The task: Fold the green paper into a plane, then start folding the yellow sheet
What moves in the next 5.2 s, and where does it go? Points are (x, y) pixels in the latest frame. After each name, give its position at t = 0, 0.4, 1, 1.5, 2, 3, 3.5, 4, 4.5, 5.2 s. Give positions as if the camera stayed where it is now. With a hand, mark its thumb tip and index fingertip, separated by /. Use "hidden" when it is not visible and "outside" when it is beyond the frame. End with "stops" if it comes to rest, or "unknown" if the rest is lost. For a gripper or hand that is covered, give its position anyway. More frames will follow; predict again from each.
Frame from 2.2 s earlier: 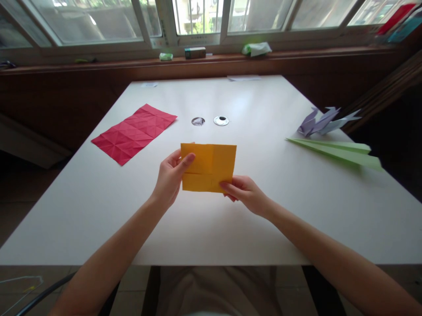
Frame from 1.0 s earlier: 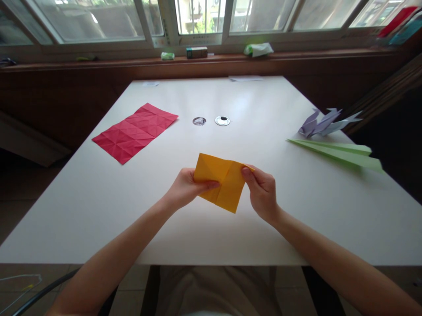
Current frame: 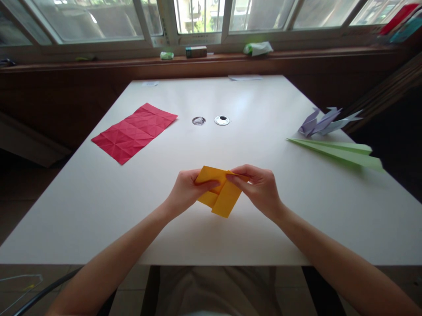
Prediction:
yellow folded paper: (220, 190) (220, 192) (223, 194) (223, 195) (226, 174) (219, 160) (219, 165) (219, 164) (227, 177) (231, 185)
left hand: (220, 182)/(217, 182) (217, 178)/(220, 180) (216, 190)/(229, 185) (212, 184)/(220, 178) (213, 170)/(211, 156) (203, 170)/(206, 158) (196, 156)/(201, 159) (200, 159)/(199, 147) (211, 172)/(214, 161) (215, 178)/(220, 169)
right hand: (229, 176)/(230, 177) (231, 176)/(231, 178) (238, 188)/(231, 187) (233, 185)/(231, 187) (240, 164)/(242, 166) (241, 171)/(240, 152) (241, 162)/(238, 165) (243, 160)/(246, 163) (240, 166)/(243, 154) (243, 167)/(246, 164)

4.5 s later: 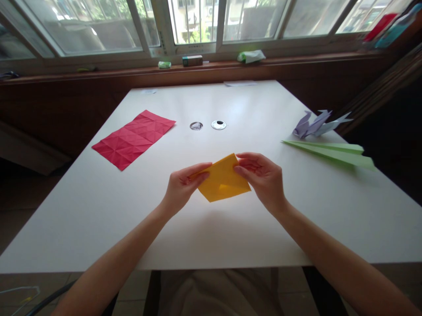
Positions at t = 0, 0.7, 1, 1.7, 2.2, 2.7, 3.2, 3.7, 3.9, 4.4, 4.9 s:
yellow folded paper: (223, 180) (227, 187) (219, 187) (219, 189) (226, 199) (217, 183) (214, 180) (213, 178) (215, 178) (216, 181) (218, 186)
left hand: (208, 176)/(210, 165) (211, 181)/(216, 172) (208, 174)/(206, 163) (209, 176)/(208, 174) (220, 192)/(214, 197) (217, 186)/(213, 185) (213, 181)/(209, 177) (212, 179)/(208, 175) (211, 178)/(209, 173) (208, 178)/(205, 177) (200, 172)/(202, 171)
right hand: (235, 168)/(238, 157) (237, 169)/(241, 167) (237, 173)/(241, 172) (237, 171)/(242, 172) (228, 177)/(231, 175) (222, 187)/(223, 179) (228, 174)/(224, 175) (237, 163)/(232, 173) (251, 158)/(235, 164) (241, 174)/(242, 180) (248, 167)/(240, 180)

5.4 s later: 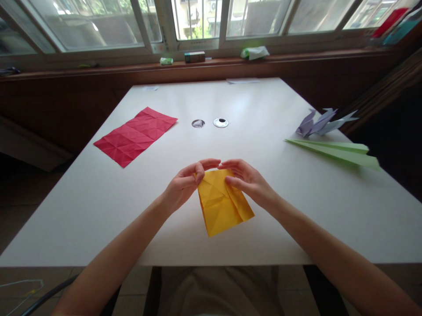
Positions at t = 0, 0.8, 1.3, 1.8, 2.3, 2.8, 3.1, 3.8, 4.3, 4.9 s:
yellow folded paper: (222, 201) (224, 164) (219, 151) (217, 157) (220, 163) (215, 178) (214, 181) (215, 184) stops
left hand: (203, 179)/(197, 183) (208, 182)/(214, 156) (202, 163)/(207, 160) (201, 162)/(202, 156) (206, 166)/(205, 158) (210, 173)/(213, 162) (208, 173)/(212, 166) (207, 168)/(205, 170) (203, 165)/(203, 168) (204, 165)/(204, 169)
right hand: (226, 177)/(223, 167) (248, 160)/(246, 158) (244, 163)/(242, 154) (239, 163)/(243, 165) (235, 168)/(235, 162) (228, 176)/(228, 177) (227, 179)/(226, 180) (229, 177)/(229, 167) (239, 171)/(237, 178) (252, 166)/(244, 186)

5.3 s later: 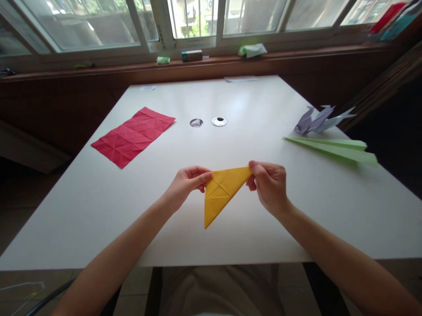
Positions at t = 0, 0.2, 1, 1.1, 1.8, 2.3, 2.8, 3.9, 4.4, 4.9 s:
yellow folded paper: (222, 190) (221, 188) (222, 184) (222, 184) (221, 180) (221, 179) (222, 178) (215, 164) stops
left hand: (212, 174)/(212, 175) (211, 172)/(209, 175) (210, 171)/(208, 174) (210, 171)/(209, 174) (208, 169)/(206, 172) (207, 169)/(205, 172) (207, 169)/(205, 171) (199, 162)/(198, 164) stops
right hand: (249, 162)/(249, 184) (246, 163)/(244, 185) (235, 169)/(239, 192) (234, 169)/(240, 192) (228, 176)/(233, 196) (227, 178)/(231, 196) (220, 186)/(226, 200) (214, 199)/(223, 212) (214, 200)/(222, 213) (214, 205)/(222, 216)

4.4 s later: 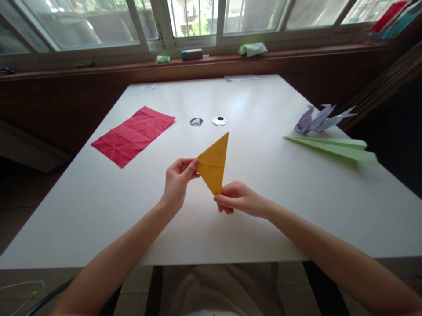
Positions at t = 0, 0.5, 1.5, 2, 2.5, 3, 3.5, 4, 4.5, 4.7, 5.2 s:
yellow folded paper: (214, 163) (215, 165) (219, 176) (225, 179) (227, 185) (233, 183) (230, 196) (225, 194) (220, 189) (230, 187) (224, 188)
left hand: (198, 161)/(197, 163) (198, 161)/(197, 162) (207, 166)/(209, 170) (209, 169)/(208, 174) (215, 176)/(212, 173) (222, 198)/(223, 172) (217, 197)/(219, 168) (214, 191)/(223, 170) (213, 185)/(215, 164) (228, 199)/(223, 163) (222, 182)/(224, 183)
right hand: (214, 199)/(222, 212) (214, 203)/(222, 215) (227, 180)/(224, 193) (223, 183)/(221, 186) (225, 188)/(225, 192) (231, 186)/(230, 188) (224, 192)/(229, 200) (229, 187)/(225, 177) (236, 185)/(221, 174) (241, 181)/(229, 170) (232, 180)/(219, 173)

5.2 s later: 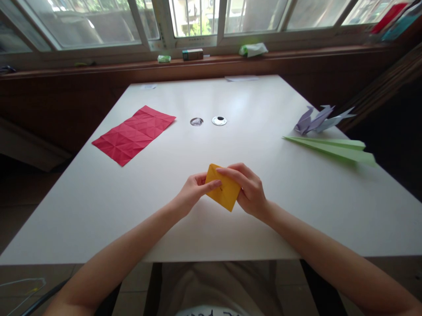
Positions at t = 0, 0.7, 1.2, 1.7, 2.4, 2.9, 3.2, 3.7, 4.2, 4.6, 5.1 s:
yellow folded paper: (223, 187) (214, 179) (215, 180) (211, 179) (215, 178) (212, 180) (214, 185) (213, 182) (212, 189) (216, 182) (213, 174)
left hand: (222, 181)/(223, 182) (214, 175)/(211, 178) (215, 175)/(212, 177) (205, 168)/(204, 178) (217, 177)/(216, 178) (217, 180)/(217, 180) (218, 180)/(220, 183) (211, 170)/(210, 173) (207, 168)/(204, 179) (220, 185)/(220, 186) (217, 178)/(215, 181)
right hand: (231, 179)/(218, 172) (224, 174)/(225, 174) (226, 170)/(226, 174) (218, 177)/(215, 178) (224, 169)/(223, 174) (223, 170)/(233, 184) (222, 173)/(234, 185) (222, 175)/(234, 186) (221, 178)/(235, 188) (225, 171)/(235, 184) (216, 181)/(221, 196)

